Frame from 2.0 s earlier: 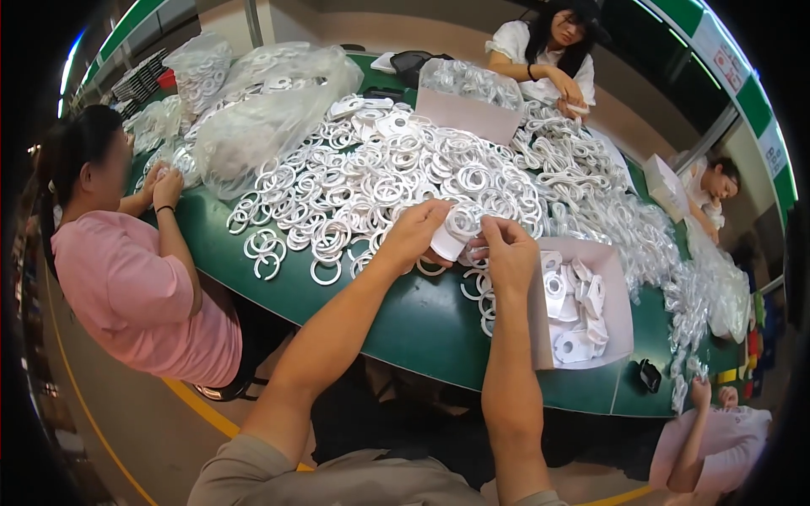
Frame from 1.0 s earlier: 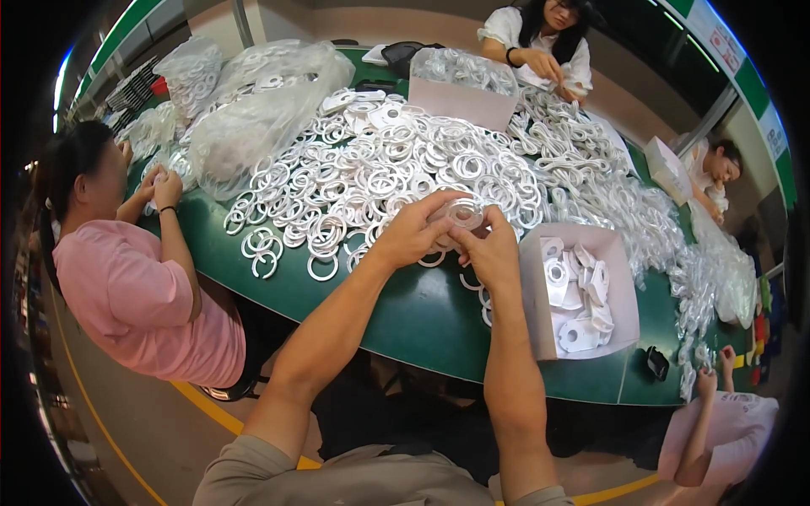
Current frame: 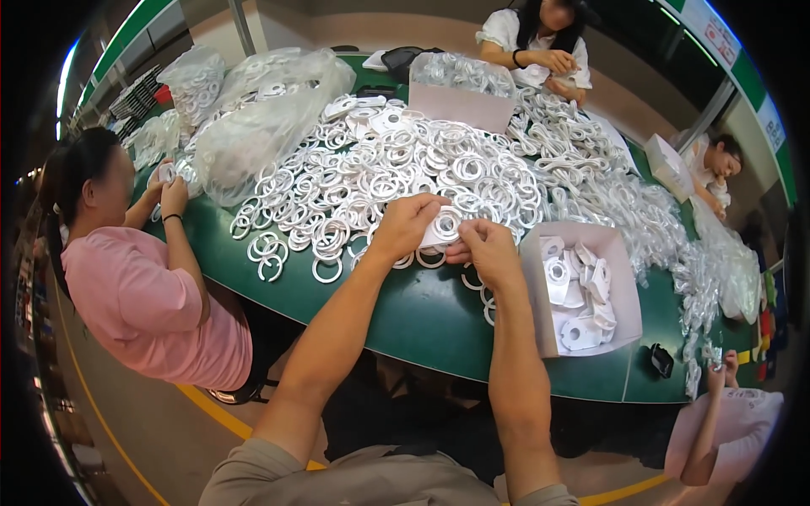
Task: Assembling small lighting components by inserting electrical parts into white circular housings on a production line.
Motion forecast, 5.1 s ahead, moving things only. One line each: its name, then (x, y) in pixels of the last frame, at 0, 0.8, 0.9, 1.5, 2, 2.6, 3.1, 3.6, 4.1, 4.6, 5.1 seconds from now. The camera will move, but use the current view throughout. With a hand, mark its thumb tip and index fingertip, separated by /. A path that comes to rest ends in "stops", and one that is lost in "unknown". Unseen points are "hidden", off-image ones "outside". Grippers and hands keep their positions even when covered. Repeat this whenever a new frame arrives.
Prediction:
white plastic housing: (442, 226) (443, 228) (445, 233) (653, 262) hidden hidden hidden hidden hidden hidden hidden
white plastic housing: hidden hidden hidden hidden hidden hidden (362, 128) (362, 168) (379, 179) (379, 181) (407, 194)
left hand: (438, 210)/(447, 205) (444, 213)/(448, 207) (442, 214)/(448, 212) (368, 172)/(398, 165) (356, 110)/(354, 111) (391, 116)/(389, 111) (341, 111)/(354, 113) (365, 167)/(362, 152) (349, 160)/(384, 153) (354, 161)/(390, 163) (375, 165)/(418, 169)
right hand: (462, 224)/(455, 230) (464, 214)/(467, 211) (464, 213)/(468, 219) (611, 244)/(586, 220) (400, 243)/(400, 233) (673, 322)/(684, 321) (665, 268)/(666, 258) (464, 186)/(466, 177) (453, 175)/(461, 166) (528, 181)/(535, 179) (480, 186)/(482, 176)

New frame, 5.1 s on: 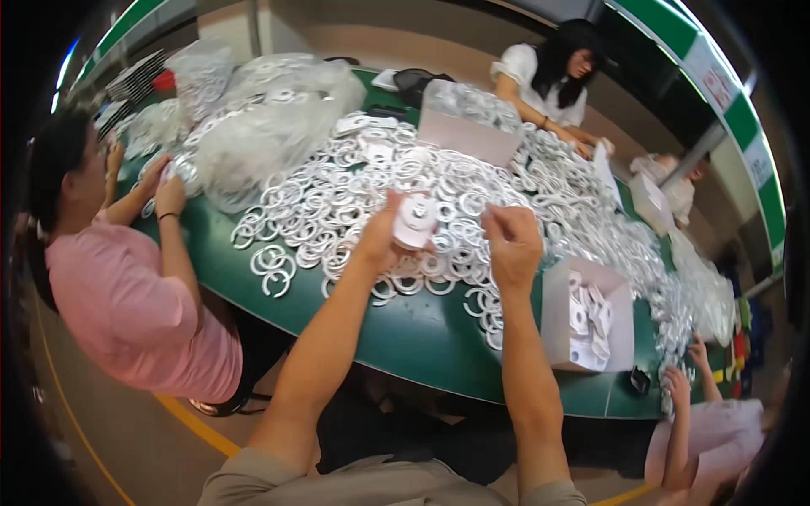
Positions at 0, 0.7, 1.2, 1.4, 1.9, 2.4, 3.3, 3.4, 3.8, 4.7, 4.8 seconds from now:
white plastic housing: (415, 220) (419, 234) (398, 206) (395, 207) (393, 206) (397, 209) (427, 230) (432, 236) (443, 239) (438, 245) (441, 249)
white plastic ring: (475, 205) (434, 218) (396, 191) (394, 194) (392, 194) (397, 197) (430, 219) (437, 225) (447, 227) (443, 234) (446, 238)
left hand: (387, 189)/(426, 197) (429, 228)/(436, 210) (393, 191)/(400, 183) (391, 191)/(399, 185) (389, 191)/(395, 188) (396, 195)/(401, 192) (422, 212)/(431, 210) (423, 212)/(436, 216) (435, 221)/(445, 225) (442, 231)/(448, 225) (442, 230)/(448, 228)
right hand: (487, 219)/(490, 210) (447, 233)/(439, 222) (433, 273)/(434, 264) (401, 296)/(410, 286) (459, 221)/(463, 233) (477, 224)/(479, 230) (492, 233)/(488, 223) (490, 233)/(488, 223) (479, 246)/(484, 240) (499, 243)/(497, 241) (492, 242)/(490, 238)

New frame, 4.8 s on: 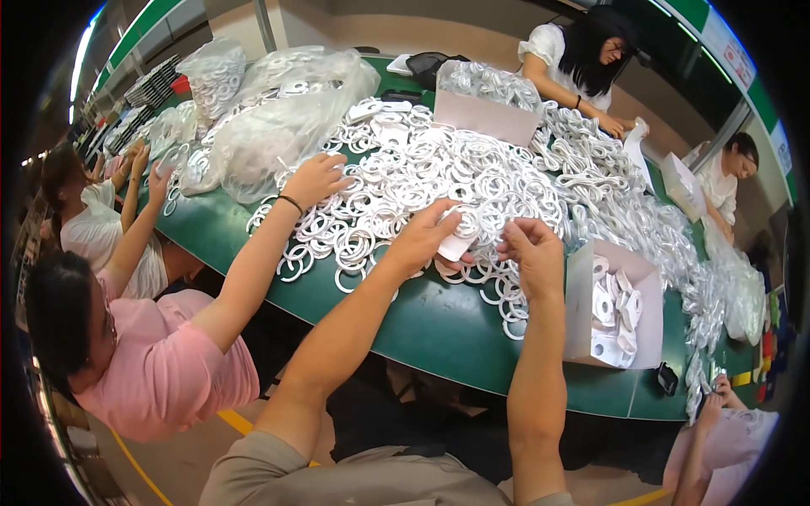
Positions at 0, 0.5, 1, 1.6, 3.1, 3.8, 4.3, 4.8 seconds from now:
left hand: (457, 214)/(466, 212) (453, 206)/(472, 212) (462, 221)/(473, 214) (460, 216)/(474, 215) (457, 232)/(468, 202) (459, 240)/(473, 215) (466, 241)/(459, 209) (468, 228)/(468, 217)
right hand: (511, 226)/(510, 223) (493, 230)/(494, 227) (485, 233)/(489, 239) (492, 230)/(493, 241) (477, 237)/(477, 238) (481, 244)/(478, 246) (478, 239)/(480, 236) (494, 228)/(494, 225)

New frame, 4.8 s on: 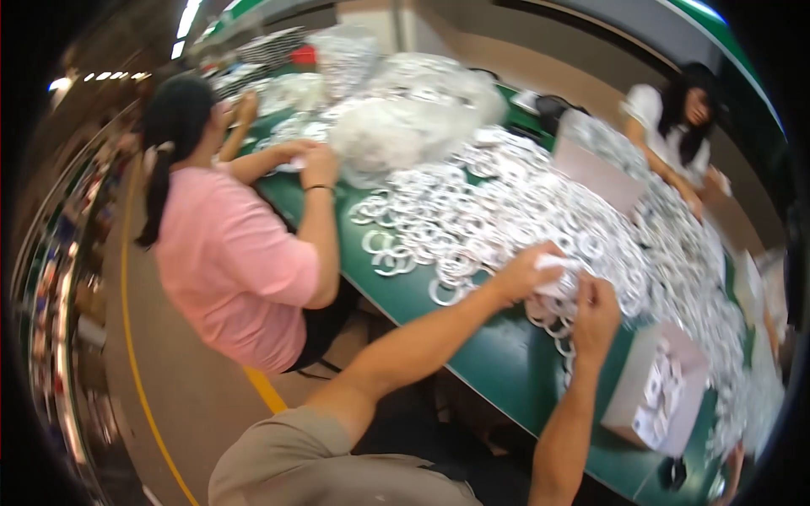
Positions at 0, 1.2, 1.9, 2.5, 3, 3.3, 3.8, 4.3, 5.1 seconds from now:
white plastic housing: hidden hidden (500, 167) (554, 216) (560, 285) (528, 229) (522, 231) (525, 233) (538, 245)
clear round lens: hidden hidden hidden (594, 271) (566, 273) (525, 215) (524, 220) (527, 220) hidden
left hand: (559, 275)/(561, 265) (480, 198)/(508, 209) (502, 175)/(487, 164) (538, 227)/(552, 224) (556, 279)/(569, 254) (518, 215)/(530, 209) (512, 212)/(523, 212) (517, 214)/(527, 214) (534, 224)/(541, 226)
right hand: (581, 281)/(582, 279) (578, 244)/(585, 237) (568, 260)/(569, 260) (609, 274)/(601, 273) (582, 273)/(585, 284) (614, 284)/(615, 289) (563, 298)/(575, 286) (612, 251)/(616, 254) (601, 287)/(603, 297)

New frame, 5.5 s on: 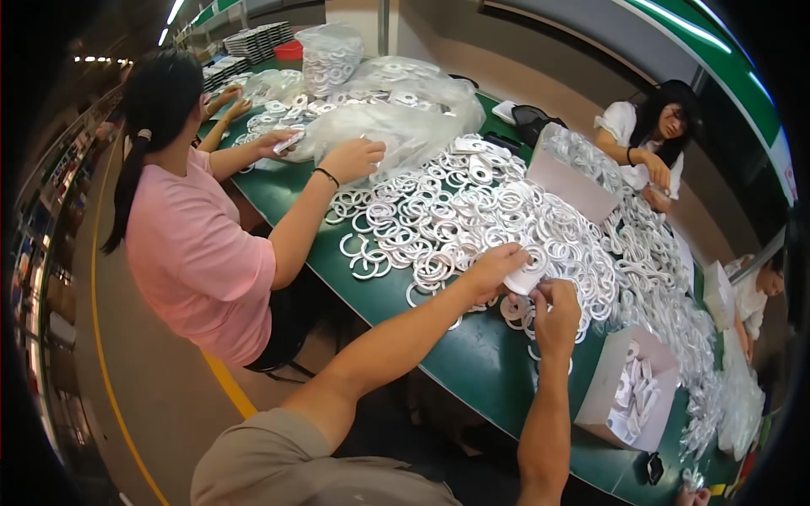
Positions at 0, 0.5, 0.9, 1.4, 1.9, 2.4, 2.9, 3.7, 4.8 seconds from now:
white plastic housing: (526, 269) (527, 279) (533, 291) (530, 292) (537, 293) (532, 296) (535, 296) (531, 300) (523, 308)
white plastic ring: (535, 258) (536, 270) (543, 284) (539, 285) (544, 290) (541, 289) (542, 288) (539, 296) (531, 311)
left hand: (523, 249)/(528, 259) (528, 266)/(534, 262) (529, 262)/(540, 273) (533, 281)/(540, 278) (533, 296)/(547, 280) (532, 289)/(543, 275) (534, 288)/(547, 275) (533, 284)/(547, 278) (531, 294)/(529, 298)
right hand: (540, 290)/(546, 289) (579, 290)/(578, 287) (563, 292)/(557, 296) (551, 291)/(549, 297) (535, 300)/(549, 305) (536, 299)/(540, 306) (541, 299)/(539, 301) (554, 299)/(542, 306) (544, 293)/(542, 302)

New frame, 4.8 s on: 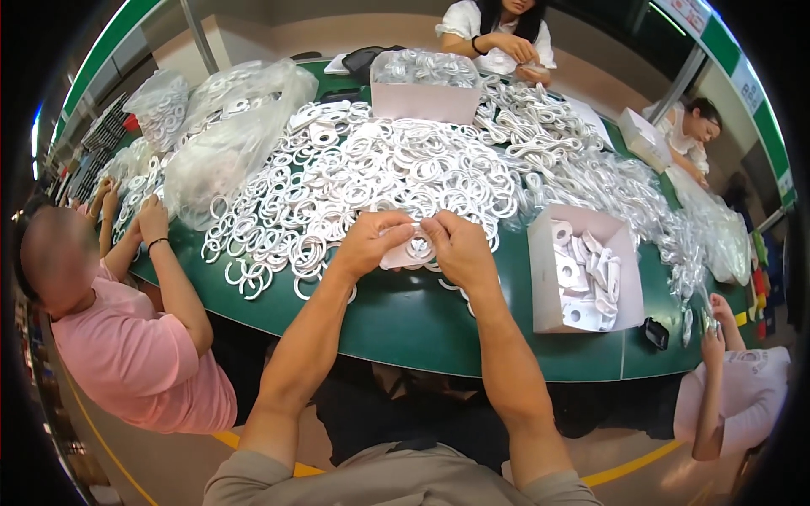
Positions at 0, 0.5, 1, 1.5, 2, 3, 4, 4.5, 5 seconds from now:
white plastic housing: (410, 248) (629, 255) hidden hidden hidden hidden hidden hidden hidden
white plastic housing: hidden hidden (306, 121) (314, 110) (368, 181) (381, 190) (406, 214) (391, 204) (391, 209)
white plastic ring: hidden hidden hidden hidden hidden hidden (408, 201) (389, 193) hidden
left hand: (409, 230)/(413, 234) (341, 183)/(368, 183) (329, 132)/(325, 134) (302, 113)/(288, 100) (353, 170)/(363, 163) (362, 177)/(368, 172) (404, 197)/(414, 195) (385, 190)/(395, 183) (377, 190)/(390, 190)
right hand: (423, 222)/(429, 231) (584, 232)/(547, 223) (440, 234)/(431, 241) (467, 218)/(456, 226) (431, 227)/(435, 222) (437, 186)/(436, 188) (431, 188)/(435, 190) (468, 174)/(473, 172) (433, 193)/(438, 197)

